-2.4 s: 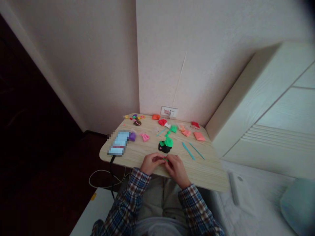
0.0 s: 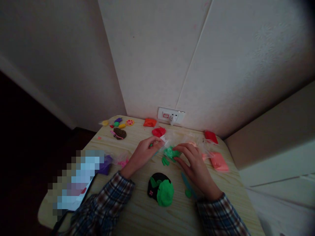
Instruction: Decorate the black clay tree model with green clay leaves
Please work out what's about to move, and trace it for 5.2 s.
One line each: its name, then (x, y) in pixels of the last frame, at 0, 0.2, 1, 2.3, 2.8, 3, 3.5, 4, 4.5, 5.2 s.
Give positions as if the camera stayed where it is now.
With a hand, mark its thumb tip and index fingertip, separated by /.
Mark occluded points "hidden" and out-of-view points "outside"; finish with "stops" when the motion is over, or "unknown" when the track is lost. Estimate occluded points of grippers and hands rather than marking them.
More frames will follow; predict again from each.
clear bag of green clay: (171, 151) (171, 152) (172, 154) (174, 151) (164, 152) (162, 141) (161, 148) (167, 153) stops
green clay ball: (169, 164) (169, 164) (169, 164) (169, 164) (169, 164) outside outside (176, 153) (175, 152) hidden
left hand: (163, 142)/(164, 145) (165, 146)/(165, 149) (164, 150)/(165, 152) (169, 153)/(171, 150) (174, 168)/(173, 154) (170, 158)/(167, 145) (168, 164)/(166, 150) (174, 166)/(172, 151) (174, 164)/(172, 152) (173, 163)/(173, 151)
right hand: (176, 158)/(173, 151) (177, 158)/(173, 151) (179, 158)/(175, 152) (178, 157)/(184, 167) (183, 187)/(183, 190) outside outside (174, 159)/(171, 152) (176, 156)/(174, 153) (178, 161)/(171, 157)

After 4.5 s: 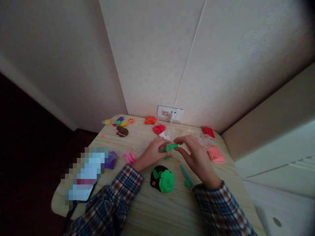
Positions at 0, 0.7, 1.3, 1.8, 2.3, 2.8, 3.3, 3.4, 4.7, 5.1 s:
clear bag of green clay: (168, 148) (167, 147) (165, 154) (160, 146) (159, 146) (163, 149) (164, 149) (160, 145) (164, 149) (165, 149)
green clay scrap: (167, 158) (167, 158) (167, 158) (167, 158) (167, 158) (167, 158) (167, 158) (167, 158) (181, 148) (183, 153)
left hand: (174, 156)/(172, 145) (173, 154)/(172, 144) (177, 157)/(180, 152) (168, 154)/(164, 148) (169, 157)/(167, 148) (169, 159)/(169, 150) (171, 156)/(168, 149) (170, 153)/(165, 146) (173, 154)/(167, 149) (176, 156)/(171, 153)
right hand: (176, 147)/(174, 145) (177, 152)/(171, 148) (172, 153)/(167, 146) (164, 149)/(159, 144) (167, 152)/(161, 142) (175, 150)/(170, 154) (177, 148)/(173, 147) (178, 146)/(175, 140) (180, 144)/(177, 145) (172, 152)/(169, 148)

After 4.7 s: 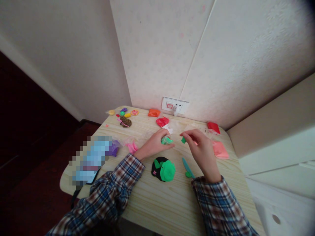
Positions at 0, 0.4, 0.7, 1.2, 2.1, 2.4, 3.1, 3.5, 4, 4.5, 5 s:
clear bag of green clay: (166, 140) (167, 140) (165, 145) (165, 145) (169, 145) (171, 146) (170, 147) (168, 143) (165, 143) (175, 142) (175, 142)
left hand: (176, 146)/(169, 141) (178, 148)/(173, 144) (177, 154)/(172, 150) (174, 154)/(174, 147) (176, 135)/(172, 145) (176, 136)/(171, 144) (178, 138)/(173, 145) (176, 137)/(172, 138) (175, 136)/(170, 139) (149, 128)/(153, 121) (137, 227)/(159, 184)
right hand: (184, 135)/(180, 137) (174, 143)/(171, 139) (171, 147)/(166, 139) (172, 144)/(164, 141) (177, 138)/(179, 142) (179, 138)/(183, 148) (178, 139)/(186, 149) (174, 139)/(178, 147) (172, 142)/(177, 150) (191, 141)/(192, 146) outside

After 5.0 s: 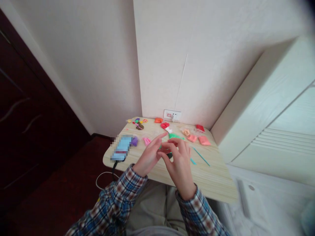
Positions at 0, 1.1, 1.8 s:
tiny green clay piece: hidden (161, 162) (167, 167)
left hand: (163, 138)/(168, 133) (162, 160)/(163, 165) (167, 164)/(170, 169)
right hand: (161, 152)/(162, 146) (163, 163)/(162, 161) (169, 167)/(168, 169)

